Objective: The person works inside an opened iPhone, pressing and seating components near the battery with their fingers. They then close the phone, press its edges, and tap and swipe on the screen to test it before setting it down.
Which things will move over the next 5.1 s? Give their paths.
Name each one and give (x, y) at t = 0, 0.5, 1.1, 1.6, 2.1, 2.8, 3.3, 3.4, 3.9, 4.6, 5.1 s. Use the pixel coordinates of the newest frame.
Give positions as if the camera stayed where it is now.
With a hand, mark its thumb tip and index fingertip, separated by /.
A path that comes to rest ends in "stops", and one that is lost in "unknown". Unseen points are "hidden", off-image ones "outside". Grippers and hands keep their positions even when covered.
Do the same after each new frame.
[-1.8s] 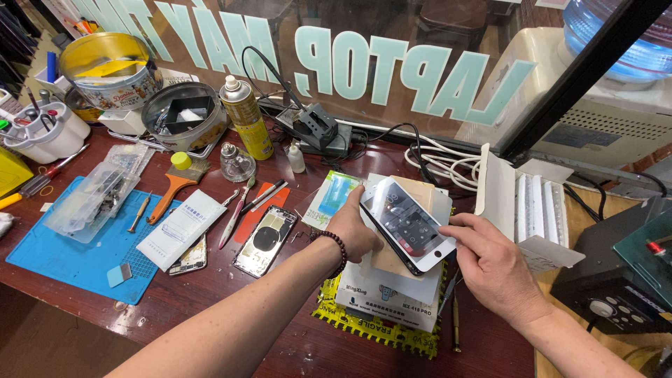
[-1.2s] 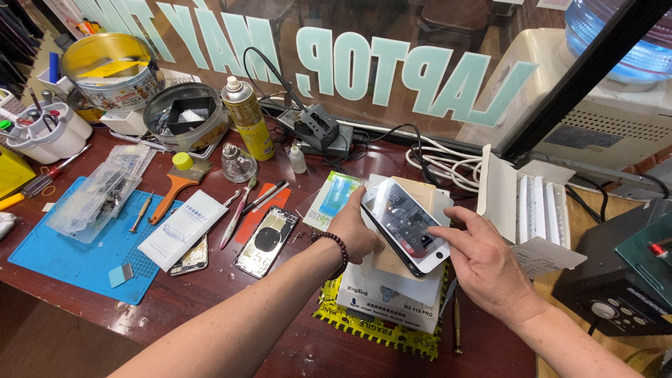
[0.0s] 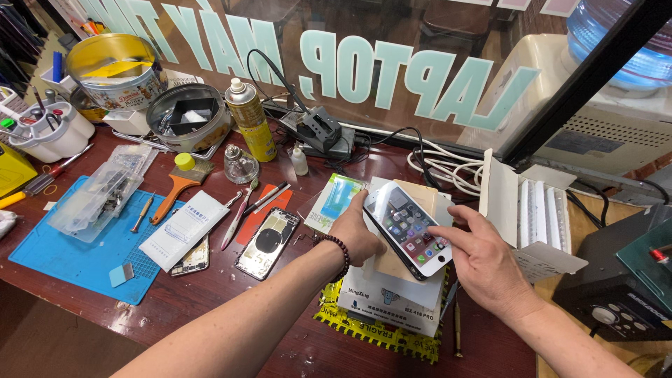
right hand: (450, 242)/(431, 230) (449, 241)/(430, 225) (447, 237)/(430, 221) (442, 236)/(424, 222) (452, 242)/(433, 230) (460, 237)/(440, 231) (447, 237)/(428, 236) (447, 236)/(429, 236) (435, 212)/(415, 205) (428, 212)/(410, 210) (444, 227)/(422, 225)

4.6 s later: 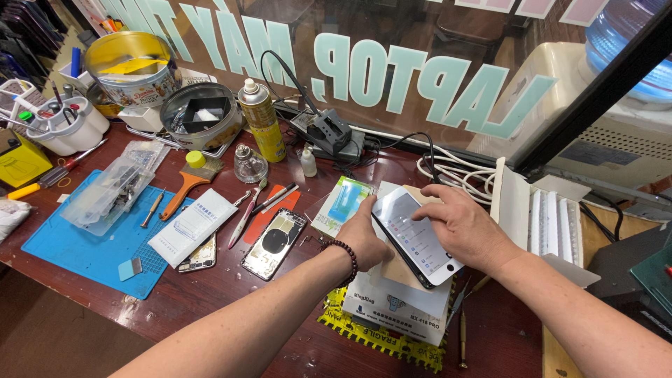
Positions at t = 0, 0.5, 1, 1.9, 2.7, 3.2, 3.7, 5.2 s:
right hand: (436, 219)/(418, 216) (452, 234)/(430, 231) (451, 236)/(429, 228) (459, 241)/(439, 237) (448, 240)/(427, 228) (463, 231)/(443, 222) (441, 217)/(416, 202) (468, 245)/(440, 239)

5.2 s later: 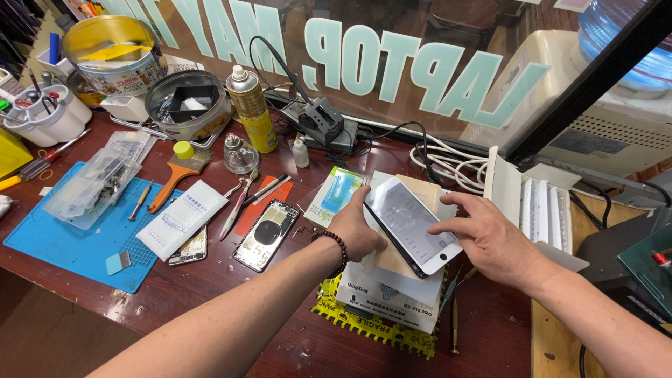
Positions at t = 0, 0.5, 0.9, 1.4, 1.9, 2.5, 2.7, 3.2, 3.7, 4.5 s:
right hand: (460, 234)/(432, 228) (438, 205)/(411, 205) (437, 207)/(410, 204) (472, 218)/(443, 216) (443, 213)/(418, 214) (438, 210)/(413, 209) (436, 206)/(411, 206) (450, 217)/(427, 221) (453, 221)/(434, 223) (460, 226)/(446, 230)

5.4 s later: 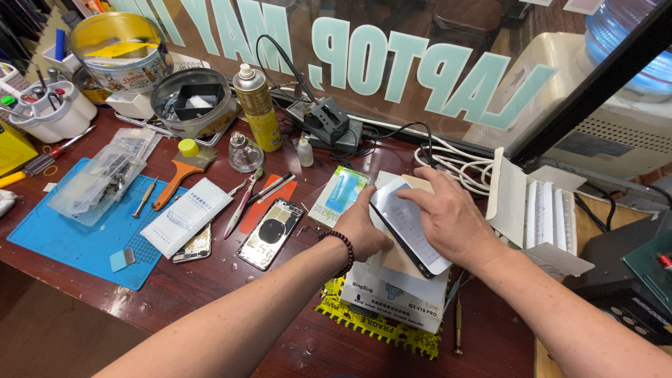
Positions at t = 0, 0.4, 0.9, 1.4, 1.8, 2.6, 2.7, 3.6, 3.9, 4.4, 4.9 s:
right hand: (425, 206)/(402, 192) (462, 219)/(447, 206) (421, 218)/(402, 202) (443, 204)/(427, 195) (481, 226)/(466, 217) (435, 210)/(421, 196) (423, 216)/(416, 199) (435, 231)/(427, 211) (437, 235)/(434, 214) (449, 229)/(438, 212) (443, 233)/(447, 236)

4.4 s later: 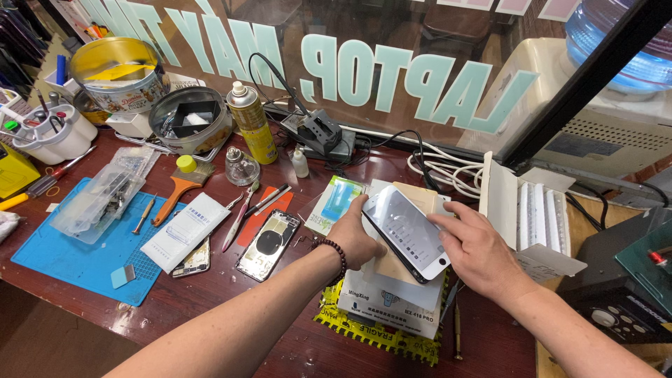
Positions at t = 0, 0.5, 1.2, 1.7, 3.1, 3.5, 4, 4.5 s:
right hand: (443, 234)/(433, 218) (438, 238)/(442, 241) (431, 251)/(435, 243) (431, 238)/(432, 220) (456, 240)/(437, 232) (420, 236)/(400, 226) (452, 250)/(428, 238) (418, 209)/(397, 200)

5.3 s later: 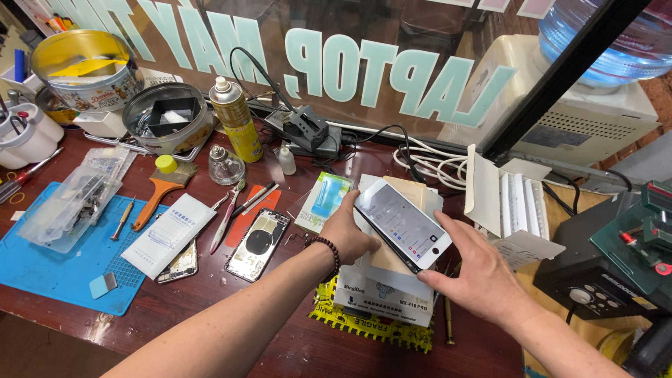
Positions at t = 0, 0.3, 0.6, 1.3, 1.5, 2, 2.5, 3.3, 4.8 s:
right hand: (423, 277)/(437, 209) (419, 275)/(434, 208) (418, 269)/(426, 217) (429, 235)/(414, 218) (432, 229)/(421, 212) (431, 229)/(418, 214) (430, 230)/(417, 218) (434, 216)/(421, 200) (440, 223)/(424, 211)

